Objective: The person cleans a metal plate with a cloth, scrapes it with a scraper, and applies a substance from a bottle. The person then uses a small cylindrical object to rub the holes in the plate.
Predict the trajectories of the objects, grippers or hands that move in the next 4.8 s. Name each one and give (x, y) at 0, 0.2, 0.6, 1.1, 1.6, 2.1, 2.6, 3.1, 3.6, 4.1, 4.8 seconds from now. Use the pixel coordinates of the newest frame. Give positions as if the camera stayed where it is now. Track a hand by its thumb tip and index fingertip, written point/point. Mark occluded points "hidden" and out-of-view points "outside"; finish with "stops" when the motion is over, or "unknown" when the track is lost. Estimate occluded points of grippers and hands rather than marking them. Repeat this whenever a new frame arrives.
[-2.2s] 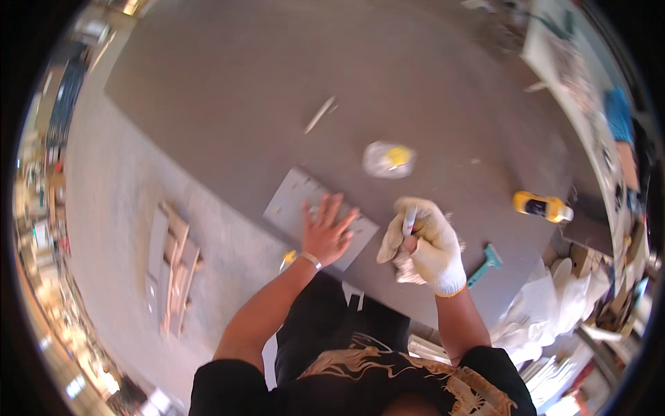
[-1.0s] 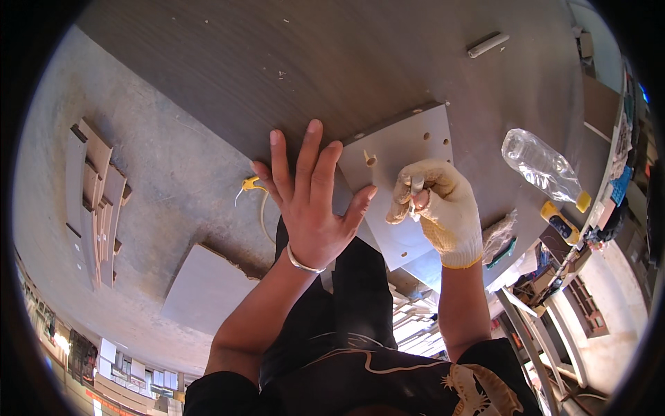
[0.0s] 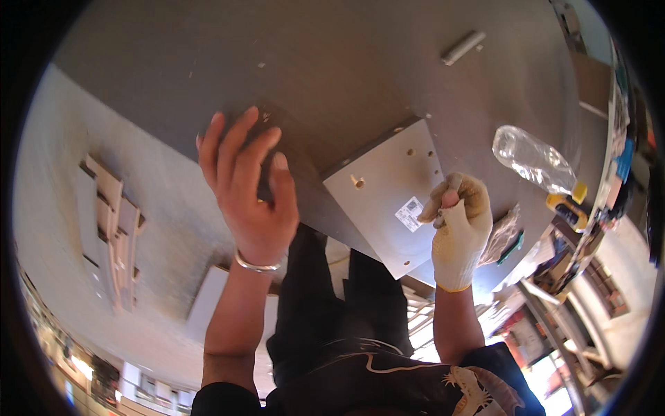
gray wax filler stick: (442, 208) (391, 237) (398, 241) (387, 286) (372, 270) (380, 277) (443, 248) (461, 242) (477, 237) stops
gray wax filler stick: (463, 47) (463, 47) (463, 47) (380, 270) (364, 263) (368, 263) (372, 269) (382, 304) (354, 304) (306, 260) (370, 221)
left hand: (284, 155)/(283, 133) (350, 114)/(367, 91) (422, 39)/(410, 23) (365, 273)/(365, 264) (358, 264)/(357, 248) (360, 265)/(360, 249) (362, 272)/(362, 258) (373, 302)/(376, 286) (364, 297)/(351, 289) (305, 242)/(295, 245) (278, 233)/(314, 226)
right hand: (442, 199)/(443, 181) (398, 243)/(394, 237) (391, 242)/(392, 239) (378, 279)/(379, 275) (364, 268)/(366, 258) (374, 278)/(370, 259) (441, 257)/(451, 254) (363, 310)/(383, 285) (333, 298)/(332, 281) (286, 269)/(277, 254) (365, 229)/(365, 209)

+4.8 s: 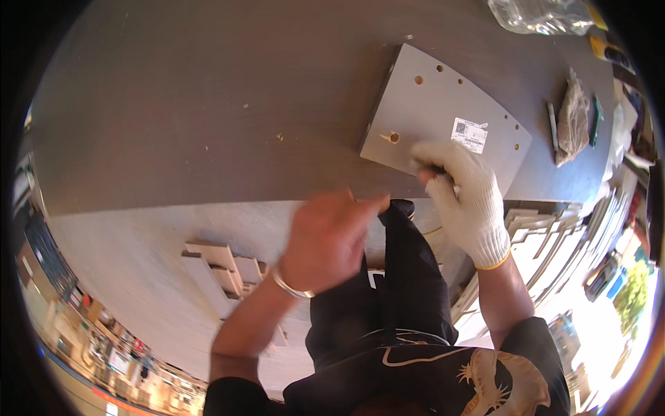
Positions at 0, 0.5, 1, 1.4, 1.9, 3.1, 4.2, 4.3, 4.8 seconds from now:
gray wax filler stick: (424, 166) (431, 155) (434, 170) (442, 170) (453, 161) (401, 161) (416, 155) (421, 157) (408, 160)
left hand: (359, 218)/(384, 197) (379, 126)/(419, 61) (371, 121)/(423, 54) (382, 124)/(434, 52) (383, 130)/(439, 52) (402, 115)/(438, 55) (402, 110)/(442, 64) stops
right hand: (430, 175)/(418, 158) (435, 164)/(432, 144) (426, 171)/(433, 153) (433, 170)/(440, 150) (447, 164)/(458, 140) (407, 175)/(406, 153) (423, 170)/(416, 153) (425, 173)/(418, 154) (413, 168)/(412, 156)

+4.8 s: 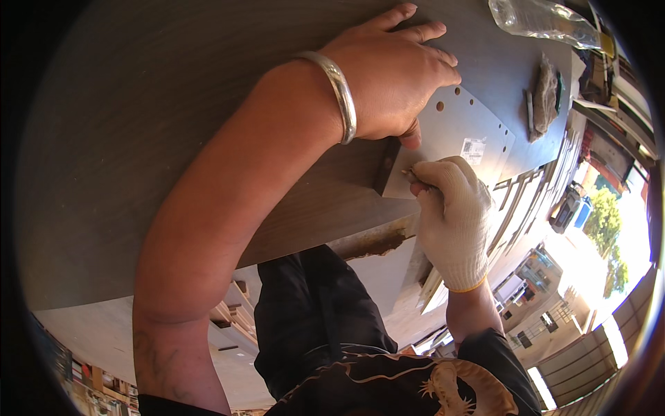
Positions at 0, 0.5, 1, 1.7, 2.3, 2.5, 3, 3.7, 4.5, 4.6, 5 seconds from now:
gray wax filler stick: (415, 178) (422, 180) (418, 176) (415, 177) (416, 177) (414, 177) (413, 178) (417, 178) (404, 176) (400, 182) (412, 178)

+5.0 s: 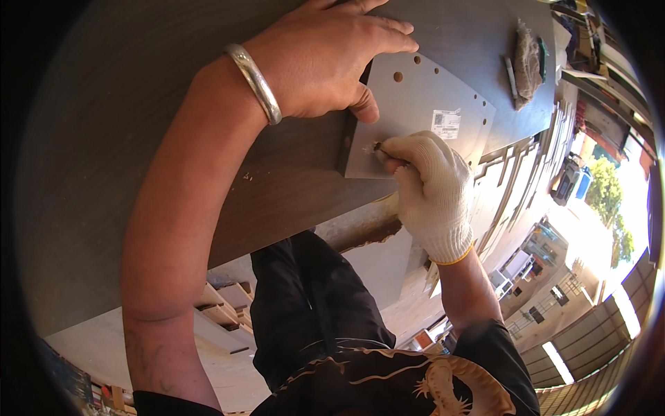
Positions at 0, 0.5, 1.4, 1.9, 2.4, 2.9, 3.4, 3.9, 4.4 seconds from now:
gray wax filler stick: (384, 157) (379, 155) (412, 152) (418, 155) (411, 153) (428, 154) (426, 157) stops
left hand: (366, 106)/(402, 40) (367, 97)/(407, 39) (377, 91)/(411, 39) (383, 97)/(410, 59) (388, 98)/(410, 60) (388, 78)/(405, 45) (383, 85)/(412, 37) (378, 94)/(408, 41) unknown
right hand: (393, 163)/(391, 152) (387, 162)/(384, 155) (392, 156)/(391, 147) (395, 156)/(397, 153) (395, 156)/(390, 152) (403, 154)/(399, 149) (398, 155)/(392, 147) (396, 152)/(396, 147) (398, 159)/(394, 149)

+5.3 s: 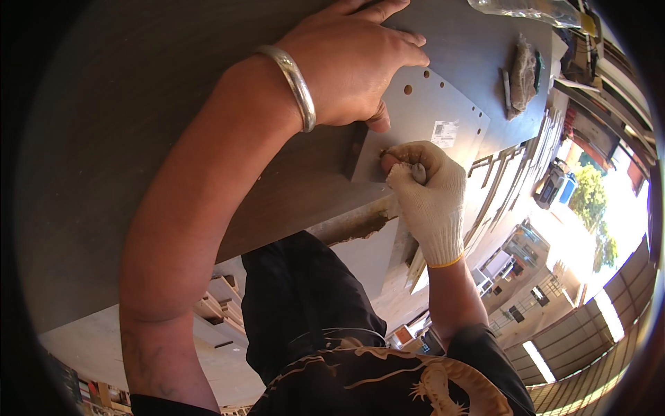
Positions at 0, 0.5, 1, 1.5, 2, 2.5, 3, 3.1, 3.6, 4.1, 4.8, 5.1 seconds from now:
gray wax filler stick: (417, 173) (409, 167) (398, 184) (421, 169) (407, 170) (429, 179) (419, 165) (415, 167) (394, 179) (421, 166) (428, 161) (422, 163)
left hand: (379, 107)/(414, 55) (390, 105)/(418, 55) (390, 110)/(415, 59) (398, 99)/(419, 58) (383, 108)/(415, 67) (392, 102)/(418, 59) (393, 99)/(415, 59) (394, 98)/(414, 60) (399, 99)/(416, 63) (393, 106)/(420, 58) (390, 101)/(412, 60) (393, 96)/(411, 60)
right hand: (394, 166)/(391, 157) (387, 162)/(393, 156) (395, 174)/(395, 164) (400, 167)/(395, 166) (392, 169)/(396, 166) (407, 173)/(400, 166) (403, 161)/(400, 152) (401, 161)/(401, 152) (401, 170)/(406, 159) (403, 165)/(398, 157) (409, 160)/(401, 153) (408, 163)/(401, 150)

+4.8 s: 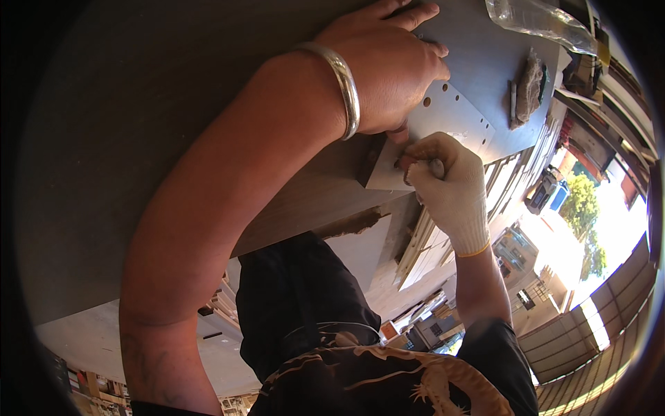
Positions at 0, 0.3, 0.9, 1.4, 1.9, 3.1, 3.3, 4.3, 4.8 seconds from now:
gray wax filler stick: (435, 167) (429, 169) (426, 147) (407, 163) (400, 162) (430, 162) (430, 162) (424, 160) (430, 174)
left hand: (406, 107)/(431, 67) (410, 102)/(430, 68) (414, 105)/(434, 69) (396, 112)/(442, 64) (402, 104)/(444, 58) (397, 99)/(433, 59) (405, 101)/(436, 59) (417, 92)/(429, 69) (410, 106)/(435, 66)
right hand: (417, 165)/(409, 157) (416, 168)/(409, 154) (423, 144)/(431, 138) (414, 175)/(411, 157) (409, 173)/(405, 157) (406, 160)/(408, 152) (406, 159)/(411, 152) (407, 161)/(409, 154) (413, 168)/(407, 160)

